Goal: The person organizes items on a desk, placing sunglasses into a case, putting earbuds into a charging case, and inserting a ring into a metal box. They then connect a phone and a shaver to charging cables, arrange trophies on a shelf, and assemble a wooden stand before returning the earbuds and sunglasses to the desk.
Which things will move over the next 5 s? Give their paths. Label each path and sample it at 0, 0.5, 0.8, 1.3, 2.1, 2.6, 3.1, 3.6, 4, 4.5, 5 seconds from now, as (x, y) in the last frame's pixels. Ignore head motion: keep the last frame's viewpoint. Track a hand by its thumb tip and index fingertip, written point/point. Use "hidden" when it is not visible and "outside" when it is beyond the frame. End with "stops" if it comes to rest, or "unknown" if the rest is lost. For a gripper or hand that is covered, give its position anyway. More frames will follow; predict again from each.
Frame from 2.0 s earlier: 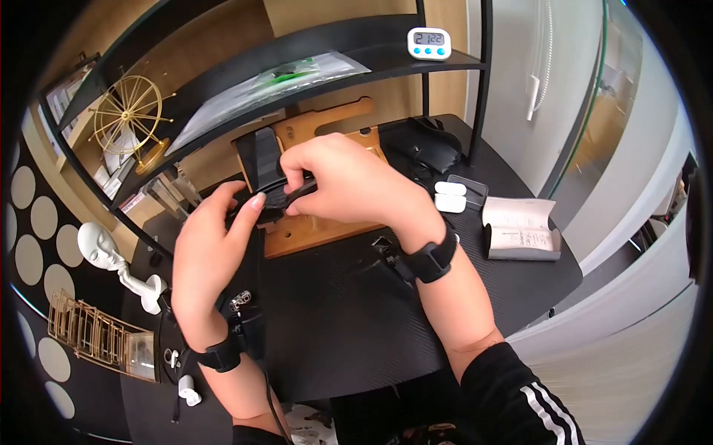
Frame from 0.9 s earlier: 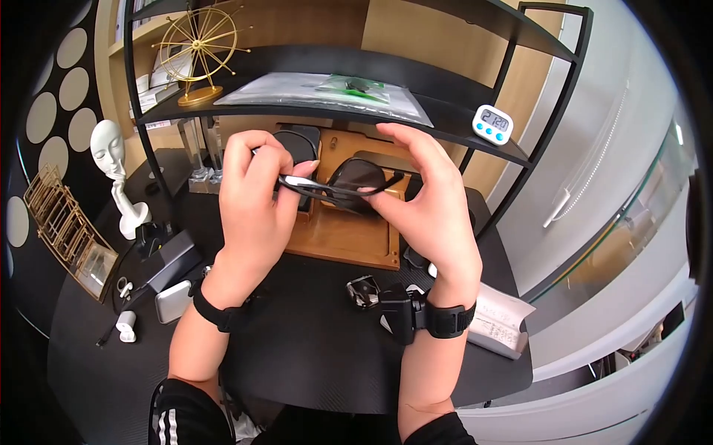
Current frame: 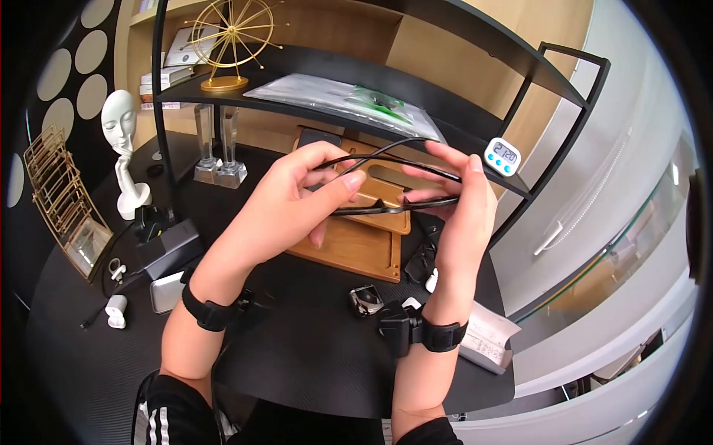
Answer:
black sunglasses: (381, 195) (367, 191) (351, 193) (312, 194) (367, 208) (328, 207) (256, 167) (301, 251) (338, 303) (319, 282) (290, 273)
gray glasses case: (487, 339) (487, 339) (487, 339) (487, 339) (487, 339) (487, 339) (487, 339) (481, 336) (494, 339) (426, 240) (393, 222)
left hand: (358, 178)/(358, 167) (334, 150)/(335, 171) (316, 139)/(303, 175) (260, 106)/(267, 134) (296, 137)/(306, 159) (242, 106)/(260, 129) (166, 79)/(189, 97) (235, 86)/(252, 140) (373, 213)/(380, 204) (361, 218)/(363, 206) (333, 201)/(324, 219)
right hand: (477, 158)/(429, 151) (441, 150)/(404, 170) (421, 155)/(404, 212) (376, 166)/(382, 225) (442, 174)/(438, 221) (386, 200)/(398, 243) (468, 294)/(469, 276) (497, 329)/(503, 319) (521, 328)/(523, 329) (461, 230)/(465, 227) (431, 208)/(439, 211)

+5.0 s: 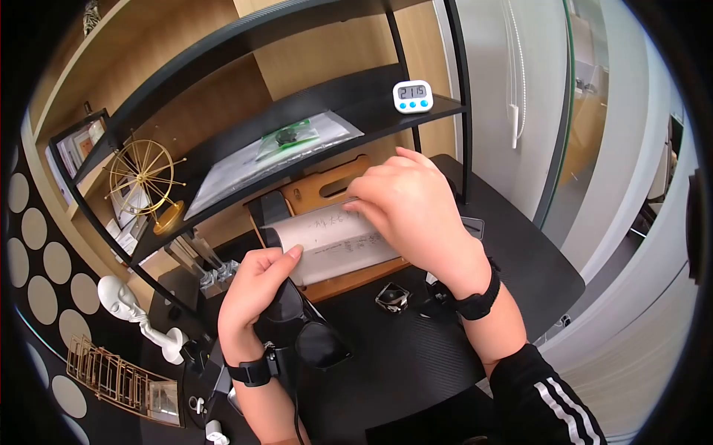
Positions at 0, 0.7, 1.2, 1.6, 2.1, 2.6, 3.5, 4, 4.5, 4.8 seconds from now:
black sunglasses: (303, 326) (281, 335) (279, 306) (295, 299) (328, 244) (326, 257) (324, 245) (325, 243) (309, 249) hidden
gray glasses case: (332, 243) (331, 261) (285, 224) (310, 221) (310, 241) (319, 232) (334, 224) (328, 235) (316, 249) (305, 246)
left hand: (294, 252)/(299, 269) (282, 251)/(290, 264) (254, 232)/(269, 244) (267, 232)/(267, 258) (255, 233)/(272, 233) (262, 226)/(287, 217) (269, 224)/(294, 222) (246, 234)/(280, 227) (253, 227)/(278, 225) (245, 230)/(265, 228)
right hand: (358, 205)/(367, 202) (342, 214)/(347, 208) (310, 227)/(326, 213) (311, 319)/(302, 270) (358, 246)/(346, 219) (359, 257)/(341, 229) (346, 189)/(371, 140) (360, 167)/(350, 167) (336, 195)/(340, 212) (325, 229)/(326, 204)

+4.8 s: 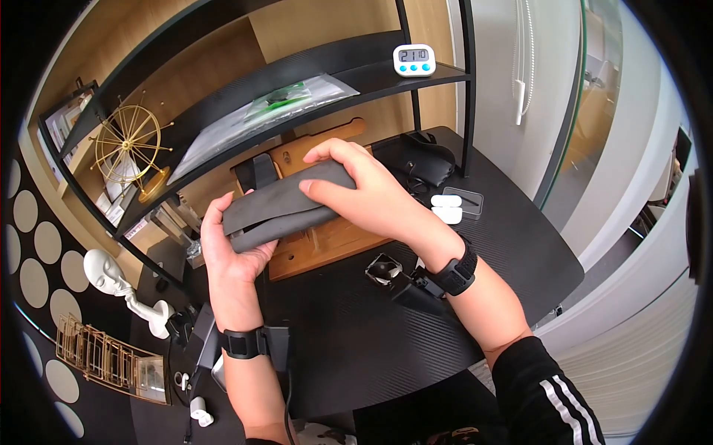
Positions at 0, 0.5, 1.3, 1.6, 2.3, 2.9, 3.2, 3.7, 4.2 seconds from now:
gray glasses case: (286, 207) (295, 199) (339, 189) (338, 189) (339, 184) stops
left hand: (227, 193)/(249, 190) (234, 187)/(244, 188) (324, 214)/(309, 199) (327, 213)/(303, 199) (311, 208)/(308, 197) (309, 207)/(317, 197) (304, 205)/(315, 199) (307, 206)/(319, 205) (312, 209)/(324, 207)
right hand: (310, 190)/(313, 163) (323, 202)/(320, 152) (361, 179)/(375, 144) (358, 183)/(368, 148) (367, 188)/(377, 166) (368, 191)/(374, 178) (370, 184)/(375, 174) (370, 185)/(374, 175) (365, 191)/(373, 182)

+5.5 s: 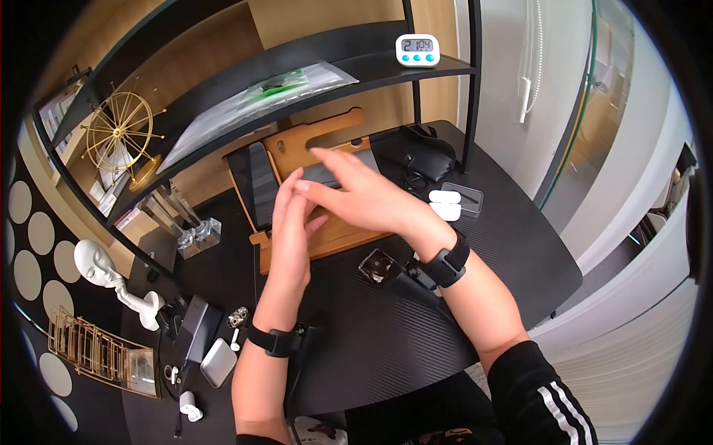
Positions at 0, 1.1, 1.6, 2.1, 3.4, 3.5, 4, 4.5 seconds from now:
left hand: (297, 186)/(303, 171) (345, 214)/(384, 222) (353, 219)/(360, 234) (344, 225)/(344, 251) (398, 263)/(383, 294) (455, 259)/(430, 290) (382, 205)/(376, 213) (211, 147)/(253, 186)
right hand: (307, 188)/(326, 147) (330, 287)/(333, 227) (320, 280)/(324, 218) (317, 293)/(336, 257) (358, 370)/(339, 274) (404, 380)/(364, 266) (432, 113)/(403, 99) (421, 154)/(434, 146)

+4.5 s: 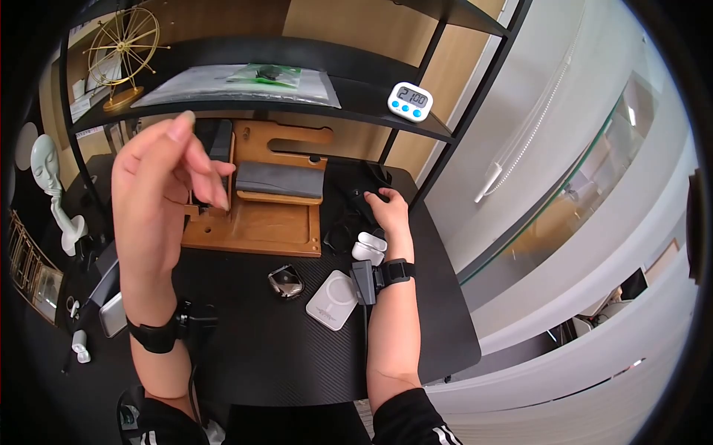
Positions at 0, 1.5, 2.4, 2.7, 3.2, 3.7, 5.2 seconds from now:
metallic electric shaver body: (286, 281) (286, 281) hidden hidden (301, 251) (294, 168) (412, 121)
left hand: (182, 121)/(201, 173) (187, 126)/(201, 181) (303, 296)/(288, 277) (292, 296)/(292, 284) (289, 258)/(296, 232) (286, 202)/(278, 108) (185, 116)/(190, 99)
right hand: (369, 194)/(385, 192) (381, 198)/(396, 196) (312, 241)/(331, 218) (317, 238)/(334, 212) (318, 229)/(336, 211) (286, 181)/(295, 172) (388, 121)/(391, 111)

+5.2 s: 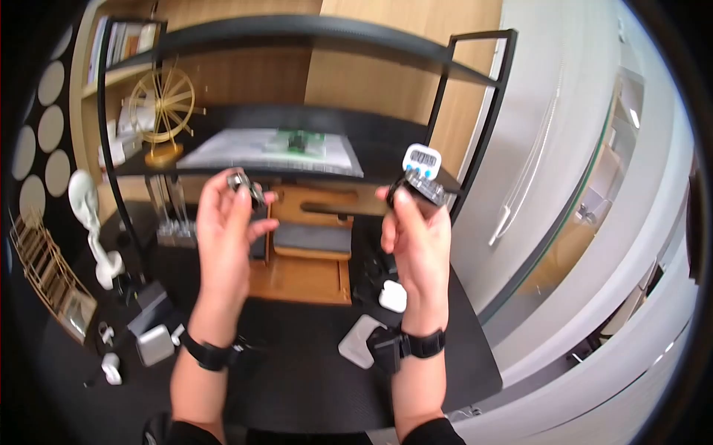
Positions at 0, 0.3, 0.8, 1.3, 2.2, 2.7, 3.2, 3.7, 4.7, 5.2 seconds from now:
metallic electric shaver body: (419, 191) (362, 205) (321, 225) (334, 235) (356, 235) (352, 239) (349, 242) (357, 224) (317, 240) (304, 255)
twin rotary shaver head: (245, 189) (253, 189) (266, 198) (252, 197) (184, 180) (212, 192) (259, 209) (275, 211) (287, 221) (283, 248)
left hand: (243, 188)/(244, 172) (253, 191)/(249, 170) (254, 198)/(265, 188) (235, 191)/(254, 177) (165, 176)/(193, 156) (189, 184)/(220, 163) (246, 204)/(269, 179) (266, 210)/(280, 181) (266, 224)/(289, 203) (186, 191)/(199, 171)
right hand: (401, 192)/(403, 182) (344, 214)/(364, 200) (325, 236)/(330, 210) (321, 238)/(341, 217) (347, 226)/(348, 218) (340, 229)/(346, 222) (341, 231)/(345, 223) (330, 231)/(361, 208) (290, 254)/(305, 232) (292, 268)/(311, 260)

